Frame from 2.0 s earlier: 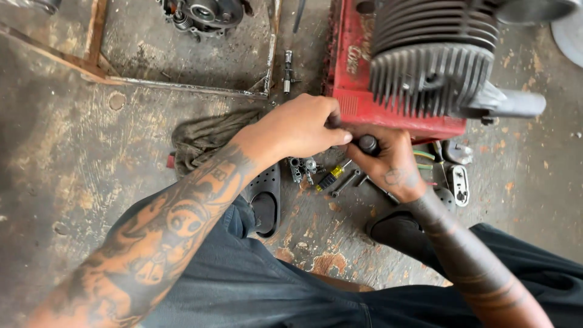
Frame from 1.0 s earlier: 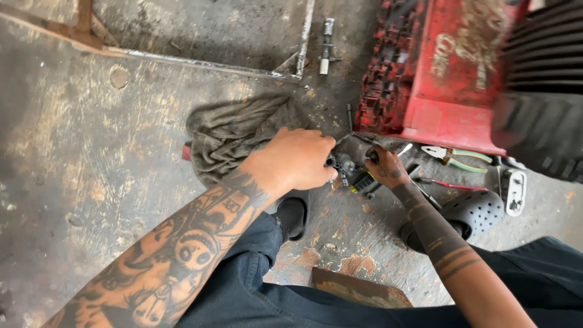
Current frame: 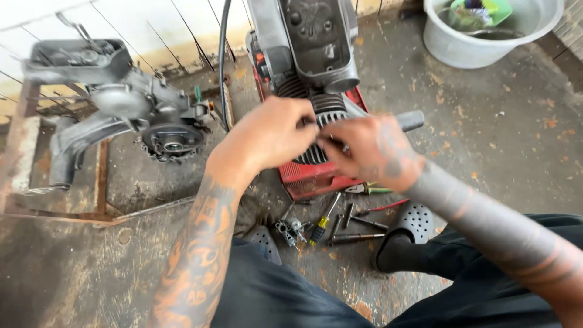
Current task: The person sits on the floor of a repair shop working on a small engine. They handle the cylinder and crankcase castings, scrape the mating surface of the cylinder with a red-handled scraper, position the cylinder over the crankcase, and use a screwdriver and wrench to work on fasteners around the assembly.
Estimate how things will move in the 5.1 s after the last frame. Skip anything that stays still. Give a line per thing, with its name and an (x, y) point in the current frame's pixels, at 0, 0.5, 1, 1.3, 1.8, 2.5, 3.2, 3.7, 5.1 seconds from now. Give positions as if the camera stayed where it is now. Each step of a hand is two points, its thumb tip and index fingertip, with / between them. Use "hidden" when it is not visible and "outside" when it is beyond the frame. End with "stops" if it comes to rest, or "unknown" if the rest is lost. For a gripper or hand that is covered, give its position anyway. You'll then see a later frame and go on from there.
grey cast-metal carburetor housing: (319, 41) (314, 17) (306, 19) (307, 3) (265, 87) (196, 218) (212, 216) (235, 213) (205, 210)
red-handled scraper brush: (383, 208) (383, 208) (383, 208) (383, 208) (383, 208) (383, 205) (383, 202) (372, 202) (328, 199)
left hand: (307, 128)/(311, 136) (303, 61)/(297, 46) (299, 58)/(283, 54) (301, 52)/(283, 41) (280, 124)/(263, 84) (175, 232)/(204, 202) (182, 210)/(209, 203) (216, 206)/(229, 207) (168, 203)/(205, 174)
right hand: (328, 146)/(329, 139) (336, 26)/(345, 24) (332, 34)/(335, 31) (339, 31)/(339, 14) (313, 127)/(318, 62) (296, 206)/(288, 194) (358, 219)/(361, 214) (348, 222)/(355, 228) (319, 197)/(322, 195)

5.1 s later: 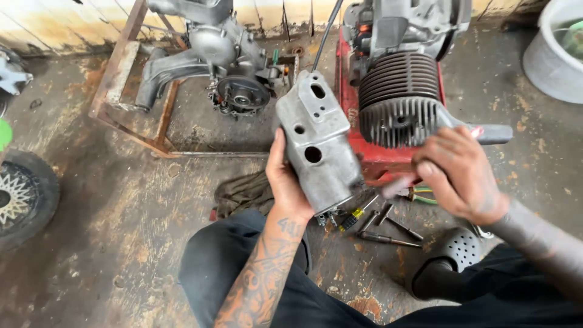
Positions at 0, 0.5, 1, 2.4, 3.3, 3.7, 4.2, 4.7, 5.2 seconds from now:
grey cast-metal carburetor housing: (319, 141) (427, 65) (419, 87) (421, 90) (422, 80) (438, 80) (439, 86) (429, 87) (438, 83)
red-handled scraper brush: (428, 166) (512, 82) (516, 46) (511, 38) (510, 51) (554, 104) (421, 196) (416, 204) (411, 213)
left hand: (279, 131)/(315, 115) (396, 24)/(430, 39) (403, 42)/(423, 57) (408, 63)/(396, 54) (414, 79)/(416, 40) (432, 74)/(437, 47) (443, 114)/(435, 53) (434, 121)/(429, 59) (442, 122)/(436, 56)
right hand: (415, 164)/(413, 166) (477, 87)/(475, 88) (462, 67)/(465, 67) (447, 74)/(461, 73) (459, 88)/(465, 98) (518, 116)/(522, 130) (421, 214)/(415, 208) (390, 211)/(388, 203) (372, 215)/(367, 206)

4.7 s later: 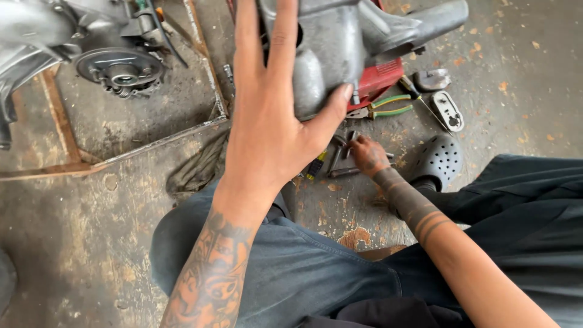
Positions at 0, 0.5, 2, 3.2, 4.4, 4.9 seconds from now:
grey cast-metal carburetor housing: (314, 46) (325, 36) (305, 1) outside outside outside
red-handled scraper brush: (372, 154) (369, 169) stops
steel combination wrench: (334, 159) hidden outside outside outside outside
left hand: (345, 92)/outside (356, 91)/outside (332, 89)/outside outside (356, 30)/outside (360, 12)/outside
right hand: (353, 151)/(348, 142) (337, 158)/(329, 150) outside/(455, 45) outside outside outside

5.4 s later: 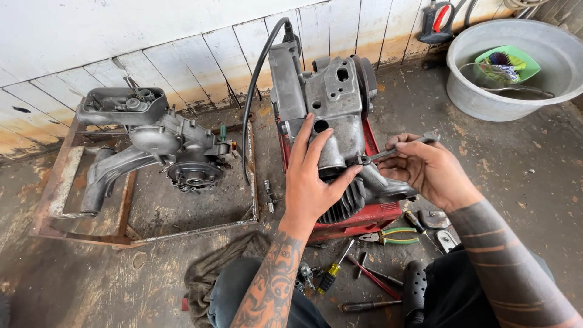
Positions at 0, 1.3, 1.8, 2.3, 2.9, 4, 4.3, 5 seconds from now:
steel combination wrench: (399, 149) (394, 155) (399, 153) (400, 148) (401, 137) (399, 133) (392, 146) (403, 138)
left hand: (362, 166)/(332, 132) (362, 164)/(332, 131) (362, 166)/(333, 131) (355, 164)/(336, 130) (356, 162)/(335, 131) (355, 160)/(337, 126) (351, 165)/(345, 130) (361, 160)/(346, 122)
right hand: (404, 143)/(393, 147) (404, 149)/(390, 154) (397, 147)/(392, 151) (379, 149)/(403, 141) (379, 143)/(405, 131) (380, 138)/(402, 128) (374, 138)/(391, 133) (406, 134)/(410, 129)

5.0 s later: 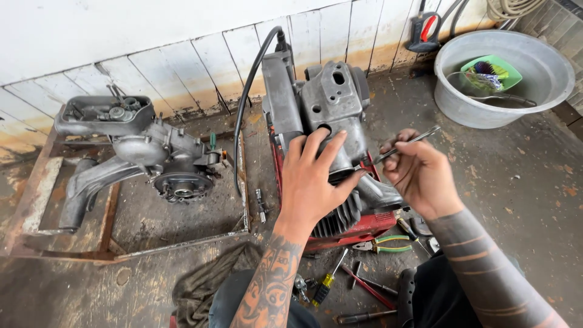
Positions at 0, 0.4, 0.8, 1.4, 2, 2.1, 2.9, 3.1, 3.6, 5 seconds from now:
steel combination wrench: (401, 147) (390, 154) (382, 156) (386, 155) (382, 182) (370, 192) (384, 153) (384, 154) (404, 155) (408, 150)
right hand: (404, 142)/(407, 137) (393, 151)/(393, 147) (385, 152)/(385, 149) (386, 154)/(387, 150) (365, 169)/(372, 167) (359, 174)/(362, 171) (390, 148)/(383, 152) (389, 148)/(382, 152) (379, 155)/(382, 152) (401, 147)/(395, 148)

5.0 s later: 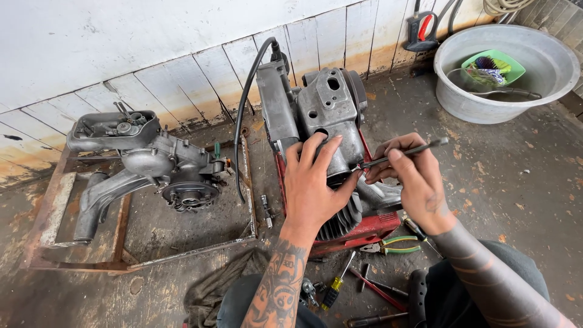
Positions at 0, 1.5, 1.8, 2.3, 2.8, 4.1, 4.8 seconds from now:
steel combination wrench: (403, 154) (400, 155) (387, 182) (433, 148) (393, 158) (403, 156) (400, 156)
right hand: (396, 151)/(390, 152) (405, 147)/(395, 150) (376, 178)/(371, 174) (432, 142)/(422, 145) (406, 150)/(395, 153) (417, 147)/(406, 148) (408, 150)/(398, 152)

